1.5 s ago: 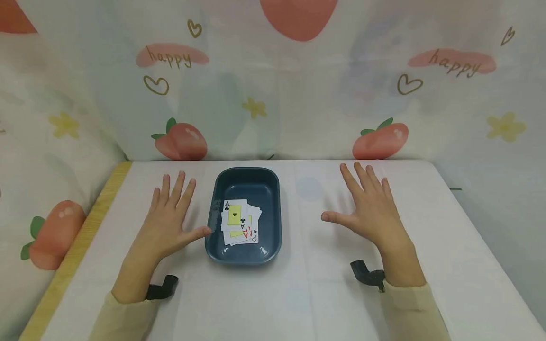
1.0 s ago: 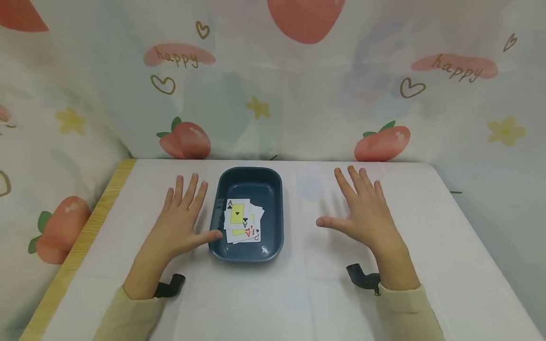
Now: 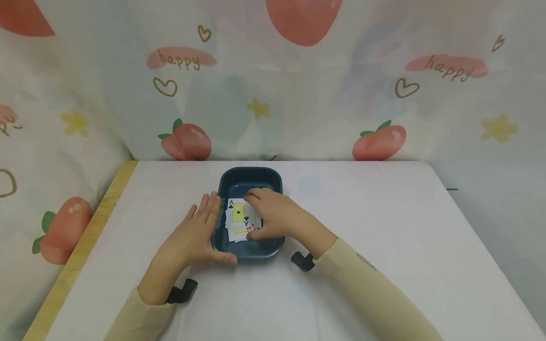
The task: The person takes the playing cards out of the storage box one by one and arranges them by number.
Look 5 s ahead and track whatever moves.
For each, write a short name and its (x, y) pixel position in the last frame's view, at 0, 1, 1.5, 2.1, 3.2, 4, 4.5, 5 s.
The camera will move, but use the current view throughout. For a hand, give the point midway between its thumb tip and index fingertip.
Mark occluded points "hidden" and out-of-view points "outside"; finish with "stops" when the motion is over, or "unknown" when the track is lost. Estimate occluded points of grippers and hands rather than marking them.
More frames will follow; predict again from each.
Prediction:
ace of clubs playing card: (238, 213) (238, 215) (238, 215) (239, 219) (260, 200) (283, 182) (294, 175) (303, 171)
right hand: (256, 216) (249, 217) (249, 215) (248, 219) (268, 201) (290, 182) (303, 176) (311, 171)

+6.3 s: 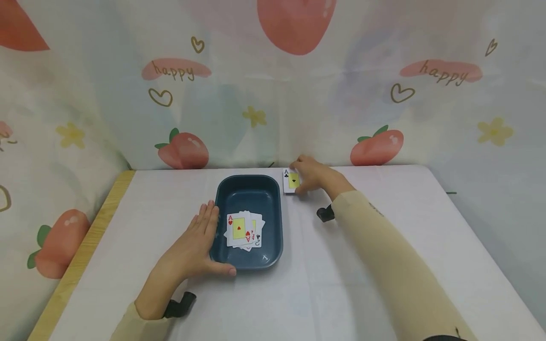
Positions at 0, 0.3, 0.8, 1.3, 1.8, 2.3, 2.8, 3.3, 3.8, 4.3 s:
right hand: (303, 180) (303, 182) (302, 182) (293, 178) (275, 192) (261, 210) (251, 222) (247, 227) stops

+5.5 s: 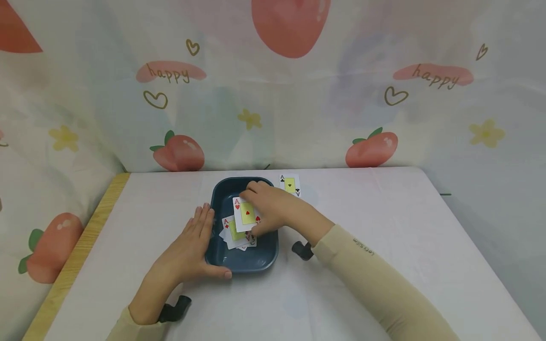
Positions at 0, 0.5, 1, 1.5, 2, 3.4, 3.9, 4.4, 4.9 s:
ace of hearts playing card: (247, 212) (260, 204) (271, 202) (282, 197) (287, 193) (310, 181) (313, 182) (316, 185) (316, 187)
right hand: (256, 214) (269, 204) (280, 201) (291, 195) (296, 192) (318, 181) (322, 181) (324, 183) (324, 187)

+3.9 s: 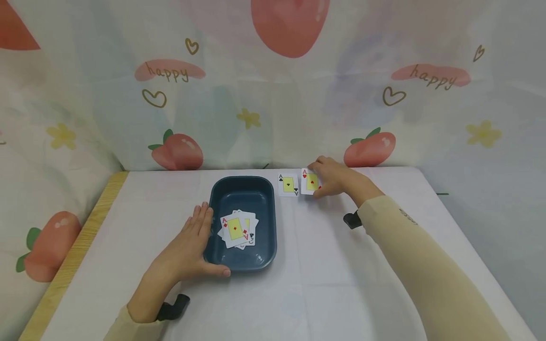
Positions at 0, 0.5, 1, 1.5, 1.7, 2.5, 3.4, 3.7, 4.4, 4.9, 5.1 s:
right hand: (320, 181) (322, 183) (322, 186) (321, 186) (322, 186) (301, 189) (270, 198) (261, 205) (247, 219) (244, 226) (243, 227)

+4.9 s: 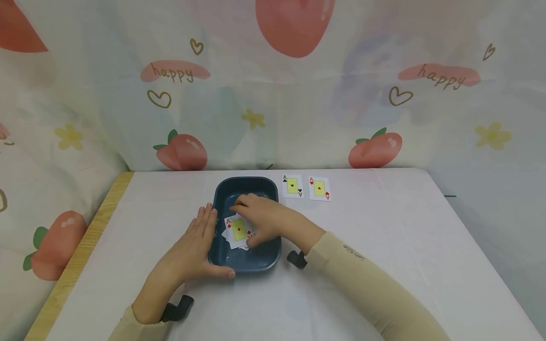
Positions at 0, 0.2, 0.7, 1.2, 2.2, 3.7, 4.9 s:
ace of diamonds playing card: (239, 229) (239, 229) (239, 229) (239, 229) (240, 231) (262, 207) (304, 197)
right hand: (248, 227) (247, 228) (247, 231) (246, 233) (246, 232) (270, 208) (311, 197)

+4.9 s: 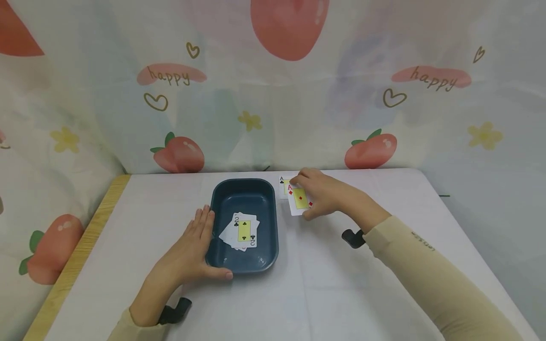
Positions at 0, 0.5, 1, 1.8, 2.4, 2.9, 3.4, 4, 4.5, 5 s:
ace of diamonds playing card: (300, 198) (319, 190) (336, 185) (341, 186) stops
right hand: (307, 197) (326, 189) (341, 185) (347, 186) (346, 189) (312, 193) (270, 217) (253, 232) stops

